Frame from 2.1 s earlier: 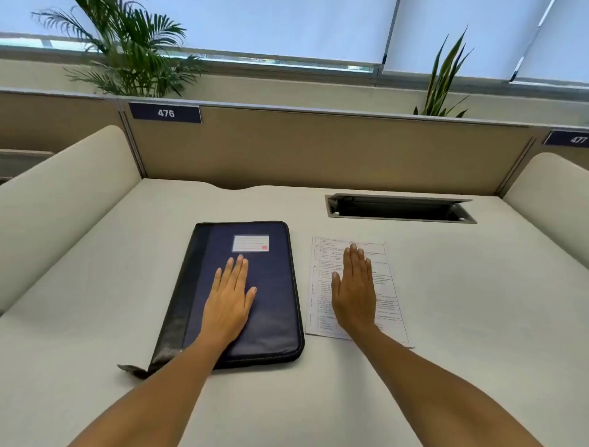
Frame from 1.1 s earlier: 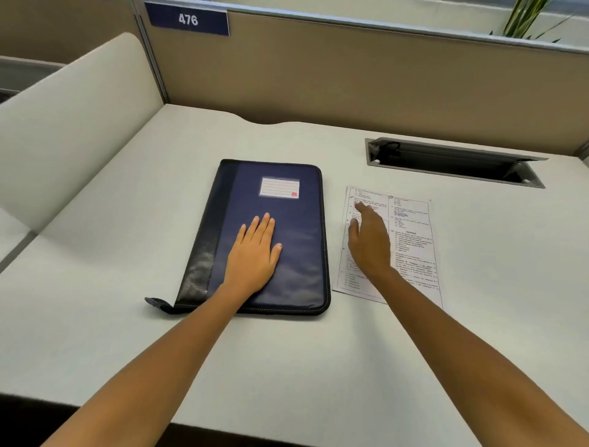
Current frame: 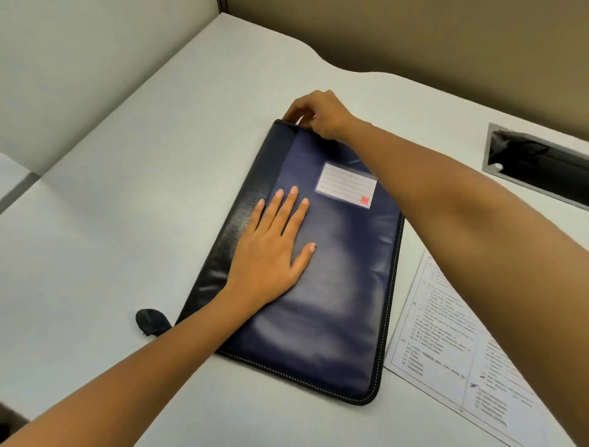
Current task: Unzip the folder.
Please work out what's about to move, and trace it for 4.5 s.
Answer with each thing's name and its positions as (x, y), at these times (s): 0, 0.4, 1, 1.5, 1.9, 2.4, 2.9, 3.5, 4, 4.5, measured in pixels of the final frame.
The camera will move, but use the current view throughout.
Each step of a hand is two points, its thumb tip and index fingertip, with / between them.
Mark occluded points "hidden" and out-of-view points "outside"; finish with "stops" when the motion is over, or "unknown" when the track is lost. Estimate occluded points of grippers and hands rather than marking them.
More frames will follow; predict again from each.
navy zippered folder with clear sleeves: (304, 253) (304, 253) (303, 254) (307, 255) (304, 254) (305, 255) (307, 257) (312, 269) (307, 276) (301, 280)
left hand: (310, 241)/(301, 198) (310, 241)/(303, 197) (310, 239)/(303, 196) (309, 239)/(298, 194) (310, 239)/(298, 196) (309, 239)/(297, 197) (309, 239)/(297, 197) (263, 262)/(222, 225) (243, 278)/(193, 260) (241, 277)/(193, 265)
right hand: (313, 123)/(290, 122) (308, 124)/(301, 126) (350, 134)/(349, 135) (422, 178)/(418, 176) (416, 222)/(415, 220) (407, 293)/(402, 286) (395, 394)/(388, 382) (375, 412)/(375, 401) (354, 428)/(353, 415) (283, 404)/(284, 392)

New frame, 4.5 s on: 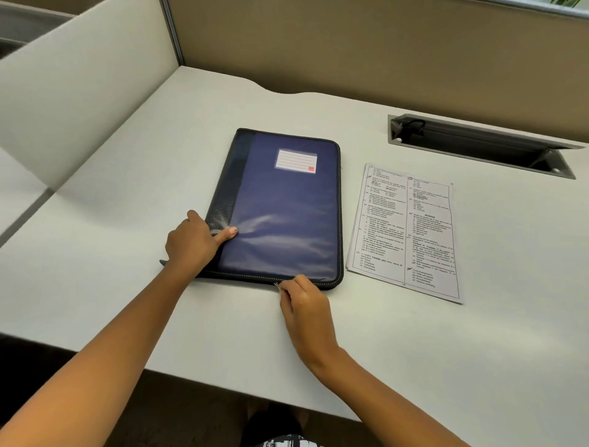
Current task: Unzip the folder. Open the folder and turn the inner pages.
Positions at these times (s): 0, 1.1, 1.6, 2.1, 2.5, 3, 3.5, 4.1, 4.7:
navy zippered folder with clear sleeves: (276, 206) (276, 206) (277, 207) (277, 202) (250, 200) (214, 204) (240, 207) (247, 203) (245, 207)
left hand: (234, 227)/(196, 228) (232, 232)/(200, 229) (274, 283)/(248, 226) (241, 266)/(235, 227) (188, 230)/(201, 236) (113, 234)/(145, 240) (170, 240)/(139, 250) (246, 204)/(211, 176) (257, 208)/(237, 183)
right hand: (280, 293)/(279, 287) (225, 281)/(219, 274) (338, 265)/(351, 248) (359, 235)/(356, 219) (312, 252)/(314, 228) (304, 268)/(317, 240) (331, 278)/(341, 251) (338, 190)/(346, 169) (335, 170)/(344, 149)

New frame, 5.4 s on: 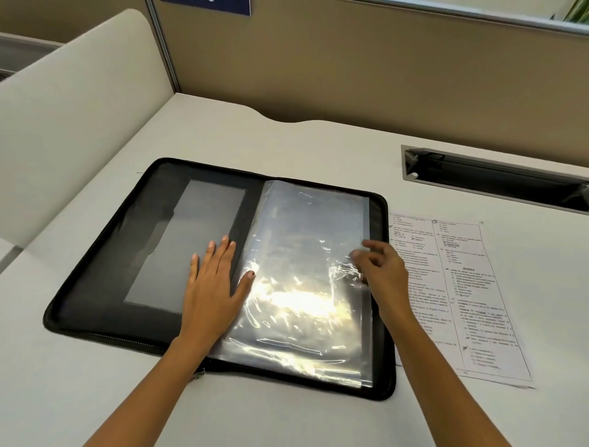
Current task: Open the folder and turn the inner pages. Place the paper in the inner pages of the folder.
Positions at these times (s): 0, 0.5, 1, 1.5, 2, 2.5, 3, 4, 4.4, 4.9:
left hand: (252, 272)/(232, 240) (293, 256)/(289, 239) (168, 241)/(167, 235) (232, 251)/(222, 225) (262, 261)/(256, 236) (276, 252)/(275, 236) (166, 233)/(149, 219) (353, 289)/(344, 250) (417, 325)/(408, 292) (420, 322)/(409, 295)
right hand: (354, 252)/(365, 242) (299, 275)/(295, 256) (317, 259)/(308, 248) (346, 230)/(352, 206) (335, 219)/(339, 205) (300, 251)/(283, 242) (306, 285)/(307, 257) (455, 303)/(464, 286) (503, 338)/(541, 335) (516, 308)/(517, 327)

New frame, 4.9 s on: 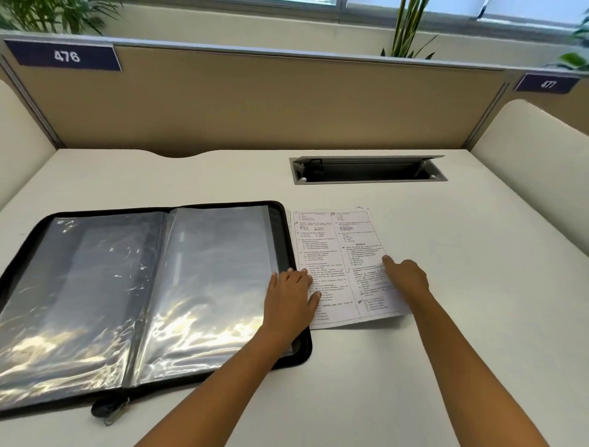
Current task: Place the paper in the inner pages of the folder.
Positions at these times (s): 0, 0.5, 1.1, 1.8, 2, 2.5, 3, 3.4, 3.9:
printed paper sheets: (344, 267) (347, 265) (369, 202) (385, 219) (387, 224) (388, 228) (345, 206) (282, 199) (272, 171)
left hand: (320, 290)/(310, 272) (317, 278)/(310, 270) (318, 197)/(322, 196) (334, 211)/(337, 208) (337, 221)/(340, 217) (336, 236)/(337, 229) (289, 210)/(296, 208) (220, 202)/(231, 207) (221, 229)/(215, 212)
right hand: (386, 257)/(395, 272) (389, 271)/(388, 261) (416, 237)/(418, 229) (428, 245)/(426, 245) (425, 256)/(421, 254) (420, 264)/(418, 256) (392, 227)/(388, 222) (324, 204)/(322, 198) (292, 192)/(290, 187)

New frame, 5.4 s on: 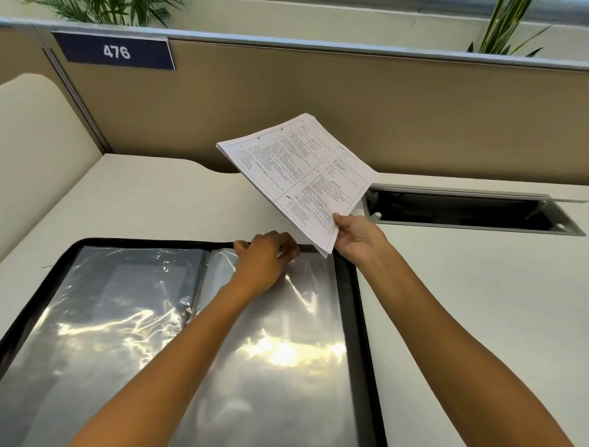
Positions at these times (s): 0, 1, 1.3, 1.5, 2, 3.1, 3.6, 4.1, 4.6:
navy zippered folder with clear sleeves: (184, 346) (186, 336) (186, 335) (186, 337) (188, 334) (191, 326) (192, 327) stops
printed paper sheets: (302, 178) (309, 159) (311, 160) (309, 163) (296, 165) (281, 170) (283, 180) (290, 187) (293, 191)
left hand: (293, 248)/(295, 253) (294, 254)/(301, 256) (294, 254)/(302, 257) (294, 253)/(301, 256) (295, 255)/(305, 253) (307, 253)/(317, 250) (289, 250)/(296, 253) (229, 246)/(242, 250) (228, 236)/(224, 225)
right hand: (328, 218)/(325, 210) (341, 197)/(342, 192) (342, 196)/(343, 193) (341, 198)/(343, 194) (335, 194)/(334, 191) (325, 191)/(324, 188) (327, 196)/(325, 191) (328, 208)/(328, 201) (329, 214)/(329, 204)

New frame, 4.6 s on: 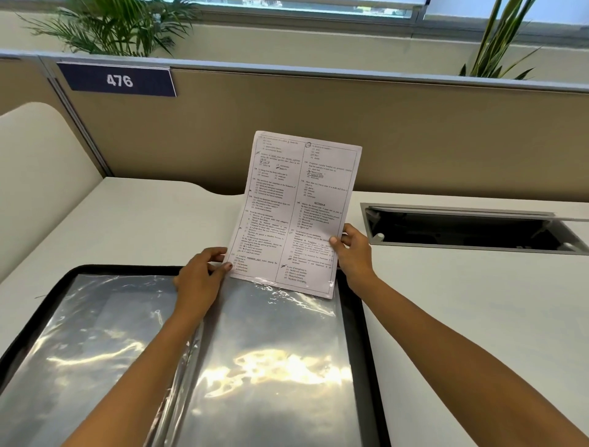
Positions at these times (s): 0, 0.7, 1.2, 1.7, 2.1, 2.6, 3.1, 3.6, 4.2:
navy zippered folder with clear sleeves: (186, 364) (185, 366) (186, 364) (184, 365) (182, 367) (190, 368) (190, 374) (189, 375) (186, 379)
printed paper sheets: (294, 214) (294, 212) (294, 213) (277, 222) (270, 255) (271, 258) (271, 281) (270, 291) (270, 313)
left hand: (228, 261)/(224, 250) (248, 281)/(248, 274) (235, 275)/(237, 276) (212, 272)/(219, 276) (222, 274)/(224, 275) (252, 273)/(249, 276) stops
right hand: (332, 236)/(331, 227) (333, 237)/(332, 228) (330, 239)/(330, 227) (320, 236)/(317, 224) (309, 253)/(303, 247) (314, 239)/(314, 224) (314, 246)/(318, 232) (312, 250)/(308, 222) (300, 238)/(288, 234)

